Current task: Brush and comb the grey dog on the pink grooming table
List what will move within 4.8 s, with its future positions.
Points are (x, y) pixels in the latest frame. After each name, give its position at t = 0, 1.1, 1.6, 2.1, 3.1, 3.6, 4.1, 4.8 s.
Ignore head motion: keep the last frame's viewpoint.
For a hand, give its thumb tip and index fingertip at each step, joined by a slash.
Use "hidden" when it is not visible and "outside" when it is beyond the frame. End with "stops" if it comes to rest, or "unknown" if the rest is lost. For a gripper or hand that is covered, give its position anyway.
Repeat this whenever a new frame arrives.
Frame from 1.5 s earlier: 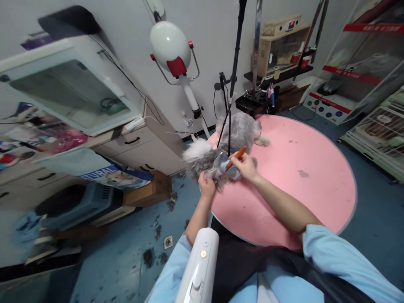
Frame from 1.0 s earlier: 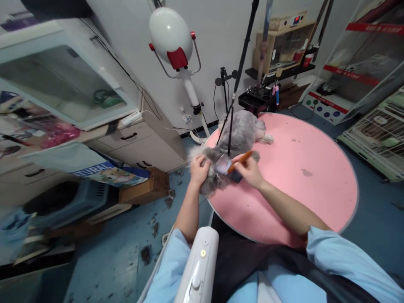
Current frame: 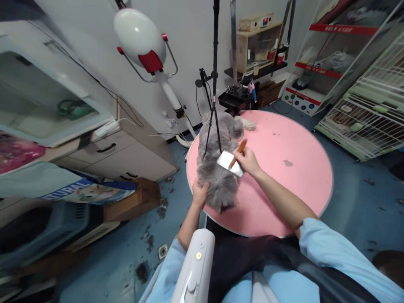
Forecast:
slicker brush with orange handle: (234, 160) (251, 162) (245, 141) (224, 148) (245, 156) (239, 153) (240, 148) (228, 149)
grey fluffy dog: (218, 155) (218, 150) (217, 142) (219, 144) (222, 149) (221, 148) stops
left hand: (208, 181)/(205, 175) (223, 170)/(225, 171) (205, 149)/(204, 147) unknown
right hand: (234, 153)/(237, 155) (252, 153)/(253, 157) (237, 141)/(236, 144) (227, 147)/(229, 148) (244, 157)/(245, 158) (242, 152)/(244, 153) (234, 152)/(236, 153) (231, 149)/(233, 148)

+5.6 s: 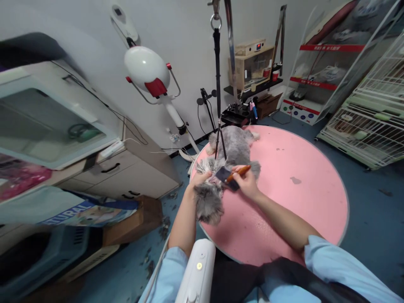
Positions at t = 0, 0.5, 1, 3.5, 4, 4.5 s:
slicker brush with orange handle: (231, 175) (246, 169) (245, 164) (233, 175) (250, 163) (249, 165)
right hand: (236, 171)/(238, 171) (239, 171)/(242, 171) (246, 165)/(247, 166) (240, 168)/(241, 168) (245, 166)/(247, 166) (249, 163)/(253, 164)

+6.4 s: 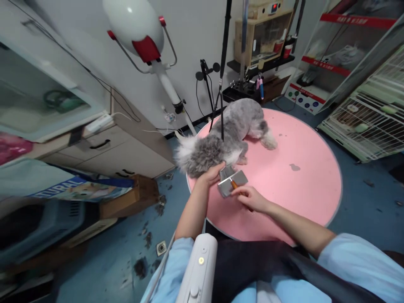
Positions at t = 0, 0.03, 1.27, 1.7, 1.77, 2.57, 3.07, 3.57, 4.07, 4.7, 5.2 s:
slicker brush with orange handle: (233, 184) (236, 191) (243, 165) (250, 147) (262, 142) (247, 149) (241, 154) (237, 159) (238, 157) (237, 152) (229, 161)
grey fluffy dog: (226, 137) (226, 137) (215, 143) stops
left hand: (225, 161)/(228, 163) (225, 160)/(228, 162) (222, 162)/(231, 159) (219, 160)/(228, 159) (218, 160)/(227, 158) (217, 159)/(226, 157) (216, 159)/(226, 156) (216, 160)/(226, 157) (218, 162)/(224, 161) (227, 167)/(229, 169) (231, 169)/(231, 170)
right hand: (233, 197)/(227, 195) (234, 202)/(229, 201) (260, 155)/(260, 158) (251, 147)/(251, 150) (251, 147)/(251, 149) (247, 150)/(246, 153) (247, 150)/(246, 153) (247, 151)/(246, 154) (246, 148)/(245, 151) (238, 146)/(240, 149) (237, 150)/(238, 153)

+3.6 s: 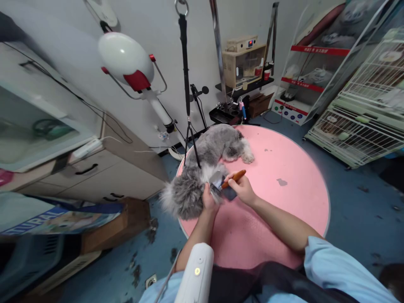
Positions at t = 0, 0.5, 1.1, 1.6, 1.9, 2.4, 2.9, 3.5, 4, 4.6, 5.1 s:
slicker brush with orange handle: (225, 181) (226, 178) (226, 173) (217, 183) (220, 180) (217, 178) (243, 171) (234, 177) (245, 174) (243, 182) (242, 179)
grey fluffy dog: (206, 162) (206, 161) (206, 162) (205, 161) (206, 161) (209, 155) (215, 167) stops
left hand: (207, 181)/(217, 177) (210, 182)/(216, 181) (219, 187)/(221, 189) (223, 189)/(223, 189) (222, 190)/(220, 188) (201, 178)/(201, 180) (214, 198)/(211, 194) (204, 200)/(202, 190) (204, 200)/(202, 191) (207, 204)/(200, 190) unknown
right hand: (234, 172)/(234, 174) (232, 169)/(233, 171) (225, 168)/(228, 169) (224, 171)/(227, 173) (221, 172)/(225, 174) (222, 171)/(223, 173) (244, 166)/(243, 169) (232, 173)/(234, 176) (238, 174)/(240, 177) (241, 180)/(243, 183) (240, 179)/(240, 183)

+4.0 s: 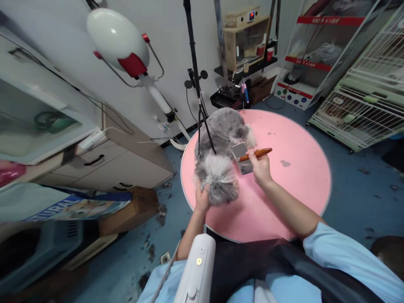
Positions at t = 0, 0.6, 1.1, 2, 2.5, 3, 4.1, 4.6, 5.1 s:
slicker brush with orange handle: (247, 155) (246, 163) (244, 160) (226, 162) (242, 147) (224, 170) (227, 171) (247, 150) (237, 160)
right hand: (241, 155)/(243, 158) (244, 160)/(245, 165) (242, 160)/(242, 165) (228, 153)/(229, 156) (232, 152)/(235, 155) (229, 163)/(231, 164) (228, 165)/(231, 166) (238, 156)/(239, 160) (243, 152)/(244, 157)

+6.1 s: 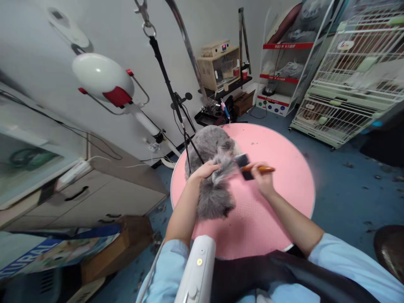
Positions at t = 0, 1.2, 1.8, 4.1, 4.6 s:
slicker brush with orange handle: (251, 167) (233, 161) (230, 161) (224, 173) (238, 158)
left hand: (223, 165)/(223, 165) (213, 159)/(219, 163) (216, 163)/(218, 165) (216, 163)/(216, 165) unknown
right hand: (249, 166)/(249, 168) (231, 163)/(231, 165) (233, 161)/(232, 163) (229, 166)/(229, 166) (232, 161)/(233, 161)

